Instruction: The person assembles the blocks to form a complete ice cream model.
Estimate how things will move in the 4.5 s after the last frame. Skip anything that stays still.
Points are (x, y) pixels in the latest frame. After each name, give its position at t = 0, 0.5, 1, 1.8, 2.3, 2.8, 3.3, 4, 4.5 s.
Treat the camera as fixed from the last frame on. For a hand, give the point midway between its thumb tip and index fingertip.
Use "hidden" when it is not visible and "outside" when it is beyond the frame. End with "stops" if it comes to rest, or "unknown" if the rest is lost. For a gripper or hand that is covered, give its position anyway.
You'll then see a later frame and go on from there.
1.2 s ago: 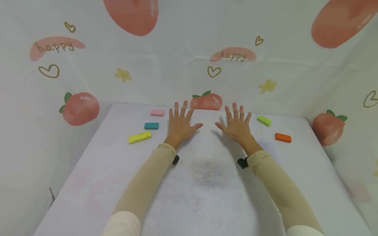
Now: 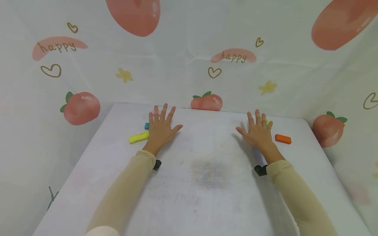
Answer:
long yellow block: (140, 137) (140, 137) (140, 137) (140, 137) (142, 137) (142, 137) (144, 138) (151, 138) (159, 138)
orange block: (283, 139) (283, 139) (283, 139) (283, 139) (283, 139) (282, 138) (279, 138) (268, 135) (260, 133)
right hand: (243, 120) (256, 123) (273, 124) (289, 131) (287, 136) (287, 137) (283, 137) (271, 134) (261, 132)

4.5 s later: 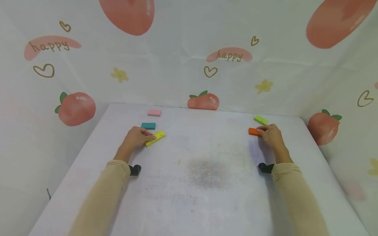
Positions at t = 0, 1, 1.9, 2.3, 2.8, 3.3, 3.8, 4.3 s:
long yellow block: (155, 138) (167, 139) (181, 140) (187, 141) (194, 142) (198, 144) (202, 144) (202, 144)
orange block: (256, 132) (242, 130) (228, 128) (222, 128) (217, 128) (212, 129) (208, 129) (205, 130)
left hand: (150, 138) (162, 140) (178, 142) (184, 143) (191, 145) (195, 147) (199, 147) (199, 147)
right hand: (258, 130) (244, 128) (230, 126) (223, 126) (219, 126) (213, 127) (208, 128) (205, 128)

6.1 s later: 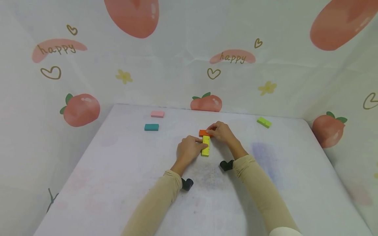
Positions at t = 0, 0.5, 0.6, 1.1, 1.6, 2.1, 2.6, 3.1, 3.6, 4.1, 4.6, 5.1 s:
left hand: (203, 144) (203, 144) (203, 144) (203, 144) (198, 138) (194, 130) (185, 125) (171, 122) (154, 118) (143, 119) (144, 123) (145, 127)
right hand: (206, 132) (206, 132) (206, 133) (206, 133) (209, 129) (218, 123) (228, 122) (242, 120) (255, 119) (263, 119) (269, 122) (270, 122)

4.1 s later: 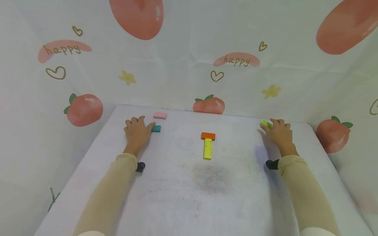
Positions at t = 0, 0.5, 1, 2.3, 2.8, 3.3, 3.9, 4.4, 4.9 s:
teal block: (154, 128) (154, 129) (155, 129) (173, 129) (180, 129) (186, 129) (190, 129) (195, 129) (197, 129)
lime green block: (266, 125) (267, 125) (267, 125) (254, 125) (246, 124) (238, 124) (228, 123) (223, 123) (219, 123)
left hand: (146, 120) (146, 124) (148, 128) (166, 128) (173, 128) (180, 128) (184, 128) (188, 128) (192, 128)
right hand: (266, 122) (272, 125) (274, 125) (258, 124) (250, 123) (242, 123) (231, 122) (226, 122) (222, 122)

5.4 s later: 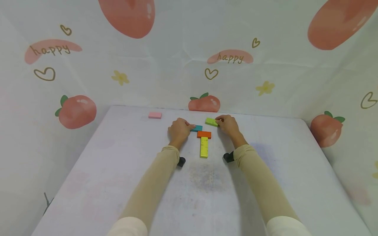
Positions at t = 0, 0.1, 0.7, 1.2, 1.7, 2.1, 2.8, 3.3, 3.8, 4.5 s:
teal block: (196, 128) (197, 129) (198, 128) (199, 128) (202, 129) stops
lime green block: (212, 122) (212, 122) (210, 123) (210, 123) (208, 123) (206, 123) stops
left hand: (191, 128) (191, 128) (191, 128) (191, 128) (194, 129) (196, 128) (198, 127) (198, 128) (198, 129) (191, 121)
right hand: (215, 121) (215, 121) (213, 121) (213, 121) (211, 122) (209, 122) (207, 123) stops

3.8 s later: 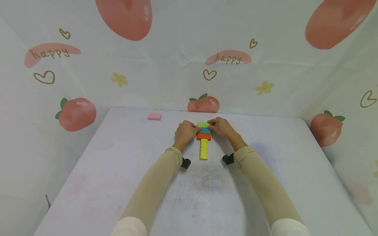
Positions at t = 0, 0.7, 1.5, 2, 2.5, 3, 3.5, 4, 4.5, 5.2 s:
pink block: (154, 117) (154, 117) (154, 117) (154, 117) (154, 117) (154, 117) (155, 116) (155, 117) (155, 116) (164, 119)
left hand: (197, 130) (190, 122) (179, 116) (170, 114) (160, 114) (153, 114) (148, 114) (146, 114) (147, 114) (157, 117)
right hand: (206, 125) (205, 126) (202, 137) stops

